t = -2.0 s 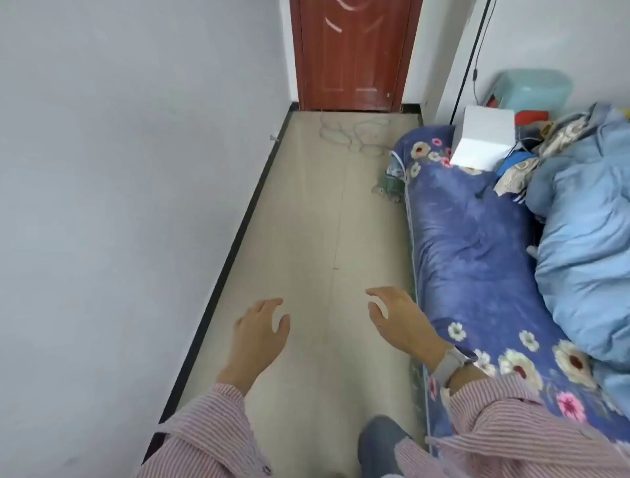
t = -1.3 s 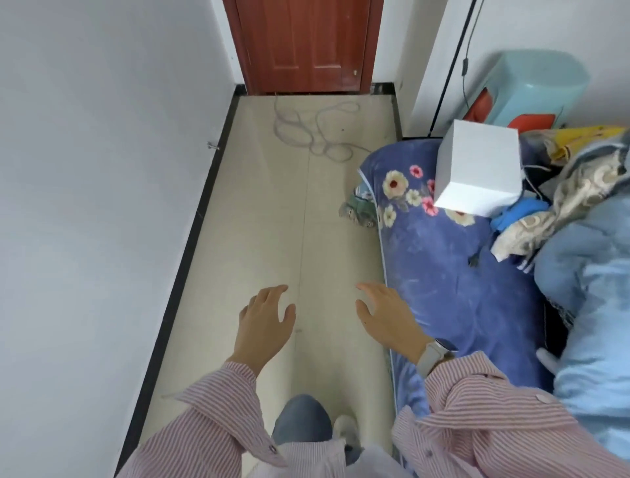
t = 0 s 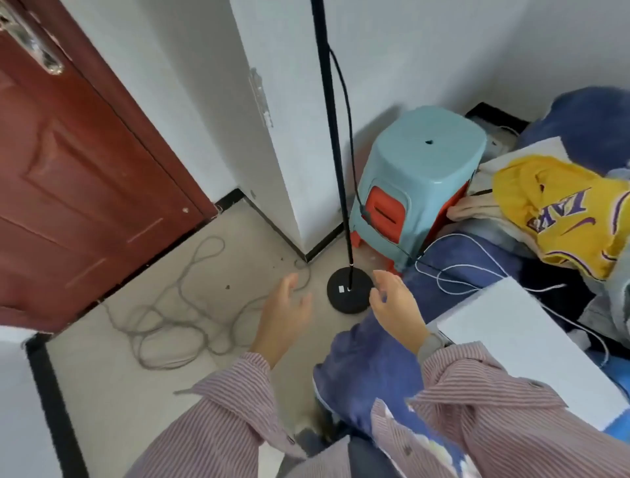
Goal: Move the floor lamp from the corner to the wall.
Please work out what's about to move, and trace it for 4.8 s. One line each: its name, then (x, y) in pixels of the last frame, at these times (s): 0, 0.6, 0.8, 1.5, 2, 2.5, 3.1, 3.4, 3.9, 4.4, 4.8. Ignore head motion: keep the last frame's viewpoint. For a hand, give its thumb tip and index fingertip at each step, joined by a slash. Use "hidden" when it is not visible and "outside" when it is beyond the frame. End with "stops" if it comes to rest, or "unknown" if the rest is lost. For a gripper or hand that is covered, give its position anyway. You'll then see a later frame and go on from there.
black floor lamp: (333, 128) (334, 173) (316, 171) (179, 189) outside hidden hidden hidden hidden hidden hidden
black power cord with switch: (365, 212) (351, 209) (335, 214) (245, 237) (62, 327) hidden hidden hidden hidden hidden hidden
left hand: (310, 293)/(298, 273) (347, 173)/(352, 176) (330, 165)/(329, 187) (204, 177)/(204, 200) outside unknown
right hand: (372, 289)/(373, 272) (343, 236)/(361, 216) (335, 223)/(340, 223) (242, 247)/(238, 240) (68, 355)/(67, 362) unknown

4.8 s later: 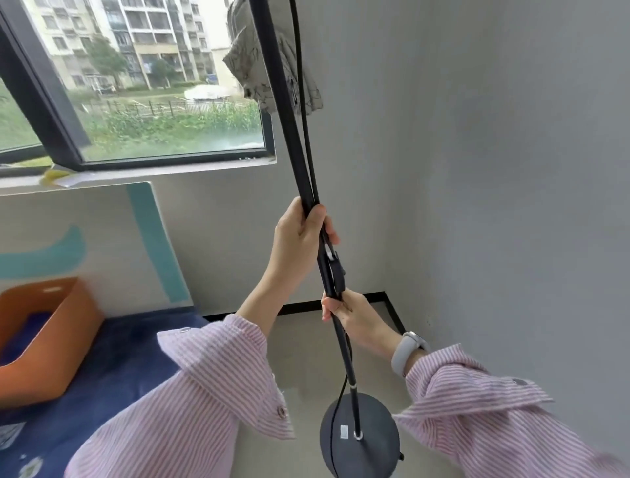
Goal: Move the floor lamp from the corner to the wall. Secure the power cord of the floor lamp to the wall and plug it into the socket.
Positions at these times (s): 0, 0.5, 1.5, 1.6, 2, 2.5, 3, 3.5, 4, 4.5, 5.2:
black floor lamp: (307, 195) (334, 168) (366, 225) (367, 225) (370, 236) (375, 226) (379, 177) (376, 169) stops
black power cord with switch: (336, 272) (346, 212) (367, 247) (368, 247) (372, 261) (381, 265) (408, 227) (419, 224) (460, 214) (470, 197) (472, 216)
left hand: (317, 208)/(323, 217) (339, 176)/(341, 179) (367, 230)/(368, 231) (368, 230)/(369, 232) (373, 244)/(375, 243) (379, 243)/(380, 241) (379, 190)/(380, 184) (399, 185)/(402, 185) (438, 187)/(443, 178) (431, 162)/(436, 167) (435, 198)/(435, 203)
right hand: (324, 296)/(325, 311) (340, 232)/(339, 238) (359, 258)/(358, 262) (360, 258)/(359, 261) (366, 273)/(365, 276) (376, 270)/(378, 268) (400, 201)/(396, 205) (421, 199)/(421, 198) (461, 202)/(453, 201) (472, 214)/(469, 206) (491, 243)/(487, 249)

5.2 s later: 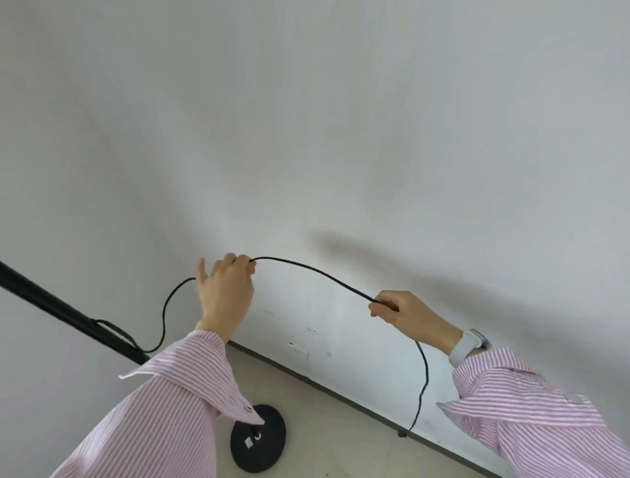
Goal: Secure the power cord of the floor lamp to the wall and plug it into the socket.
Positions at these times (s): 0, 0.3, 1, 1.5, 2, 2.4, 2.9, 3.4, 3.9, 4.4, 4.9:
black power cord with switch: (317, 271) (339, 272) (296, 333) (278, 323) (273, 314) (276, 316) (295, 325) (308, 332) (309, 328) (311, 328) (320, 324)
left hand: (243, 266)/(247, 270) (289, 313)/(290, 316) (263, 339)/(270, 332) (267, 324)/(267, 322) (259, 312)/(259, 312) (251, 308)/(252, 307) (283, 323)/(286, 319) (294, 323)/(294, 323) (296, 324)/(294, 326) (287, 320)/(286, 321) (312, 346)/(313, 346)
right hand: (369, 303)/(373, 318) (375, 322)/(372, 332) (318, 343)/(317, 344) (288, 325)/(288, 329) (287, 321)/(285, 321) (291, 334)/(289, 330) (306, 332)/(304, 333) (320, 339)/(318, 339) (321, 328)/(320, 329) (327, 345)/(326, 350) (334, 362)/(328, 368)

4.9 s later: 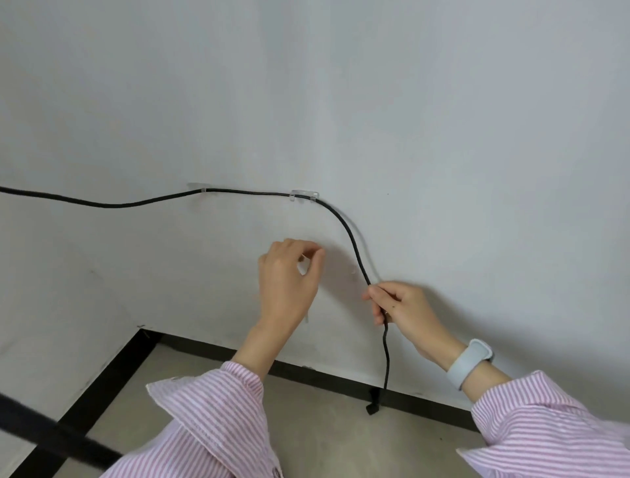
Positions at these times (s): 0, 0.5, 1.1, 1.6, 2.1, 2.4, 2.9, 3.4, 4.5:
black power cord with switch: (325, 204) (326, 214) (334, 215) (355, 201) (356, 213) (357, 214) (365, 235) (381, 253) (384, 256)
left hand: (315, 249)/(318, 249) (339, 243)/(333, 248) (331, 249)/(322, 260) (327, 386)/(334, 374) (311, 382)/(317, 365) (301, 376)/(308, 382) (289, 374)/(295, 370) (290, 354)/(286, 357) (292, 349)/(284, 344)
right hand: (370, 288)/(362, 301) (363, 299)/(359, 308) (350, 301)/(345, 321) (337, 330)/(331, 333) (350, 328)/(341, 330) (355, 327)/(349, 339) (346, 364)/(340, 373) (331, 358)/(325, 351) (359, 385)/(350, 367)

